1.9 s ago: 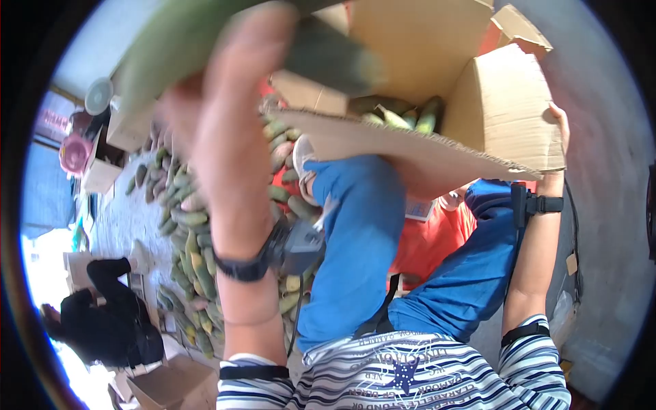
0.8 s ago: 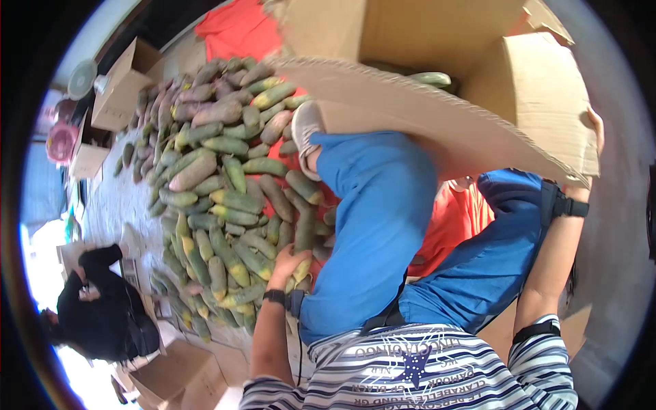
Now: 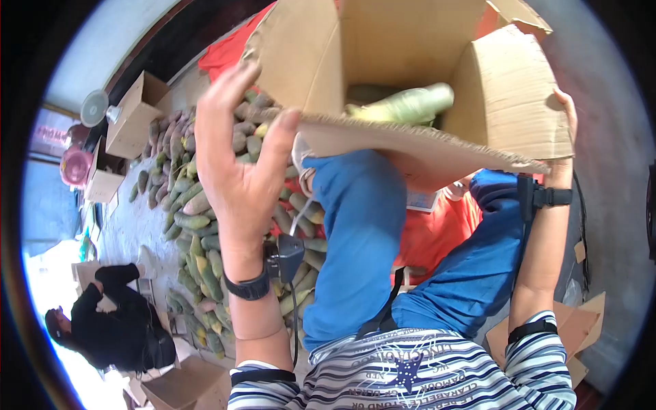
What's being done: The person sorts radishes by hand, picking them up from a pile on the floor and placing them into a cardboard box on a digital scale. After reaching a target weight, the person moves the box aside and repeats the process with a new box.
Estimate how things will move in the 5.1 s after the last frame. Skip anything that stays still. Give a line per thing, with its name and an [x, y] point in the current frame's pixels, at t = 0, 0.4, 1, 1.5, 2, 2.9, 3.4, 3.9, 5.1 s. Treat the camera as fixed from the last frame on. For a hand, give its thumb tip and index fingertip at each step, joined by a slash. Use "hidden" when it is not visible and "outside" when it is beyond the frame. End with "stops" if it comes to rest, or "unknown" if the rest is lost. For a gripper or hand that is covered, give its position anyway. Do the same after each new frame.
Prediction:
green radish with yellow tip: hidden [224, 295] [226, 286] [241, 253] [335, 115] hidden hidden [429, 128] hidden
dark green radish: hidden hidden hidden hidden hidden [234, 262] [253, 261] [118, 137] hidden
left hand: [297, 117]/[264, 73] [261, 268]/[244, 259] [237, 288]/[219, 282] [249, 258]/[225, 251] [256, 133]/[208, 102] [246, 268]/[229, 274] [263, 265]/[241, 263] [215, 110]/[157, 82] [283, 246]/[280, 236]

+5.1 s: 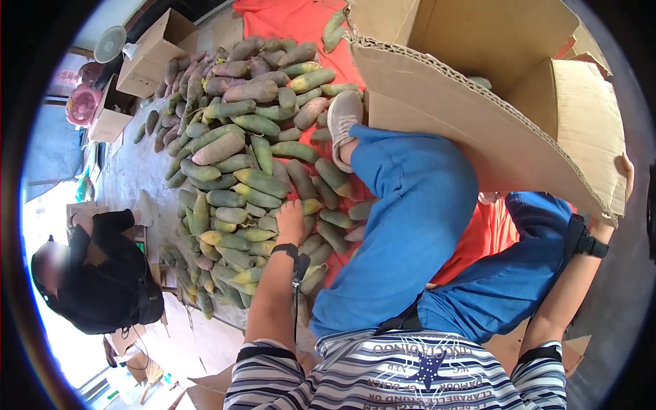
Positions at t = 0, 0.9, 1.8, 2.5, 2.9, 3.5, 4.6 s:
green radish with curled root: [299, 209] [175, 88] hidden hidden hidden hidden hidden
left hand: [300, 215]/[299, 203] [359, 93]/outside [429, 212]/[441, 187] [436, 216]/[447, 191] [434, 213]/[443, 189] [442, 231]/[446, 204] [323, 189]/[303, 187]
right hand: [623, 159]/[611, 143] [622, 154]/[609, 133] [619, 175]/[613, 148] [630, 160]/[622, 128] [628, 162]/[617, 124] [626, 157]/[615, 132] [627, 175]/[627, 157]

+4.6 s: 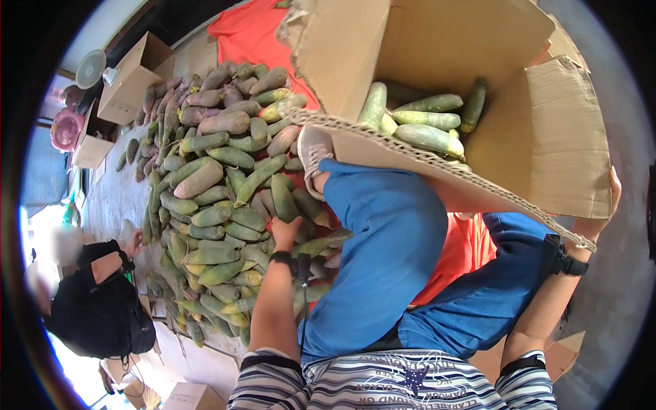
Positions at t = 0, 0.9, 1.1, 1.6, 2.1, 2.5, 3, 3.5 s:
thick green radish: [284, 199] [362, 128] [397, 100] stops
green radish with long root: [316, 246] [316, 246] [316, 246] [314, 246] [156, 224] [427, 77] [438, 128] [438, 128]
left hand: [299, 219]/[280, 217] [279, 171]/[253, 139] [291, 234]/[284, 220] [308, 262]/[300, 242] [191, 216]/[153, 200] [327, 106]/[255, 45] [262, 208]/[248, 194] [255, 204]/[245, 196]
right hand: [606, 184]/[606, 165] [613, 169]/[597, 141] [610, 171]/[598, 147] [608, 177]/[600, 155] [614, 169]/[598, 136] [612, 169]/[595, 139] [608, 180]/[603, 158] [608, 190]/[611, 172]

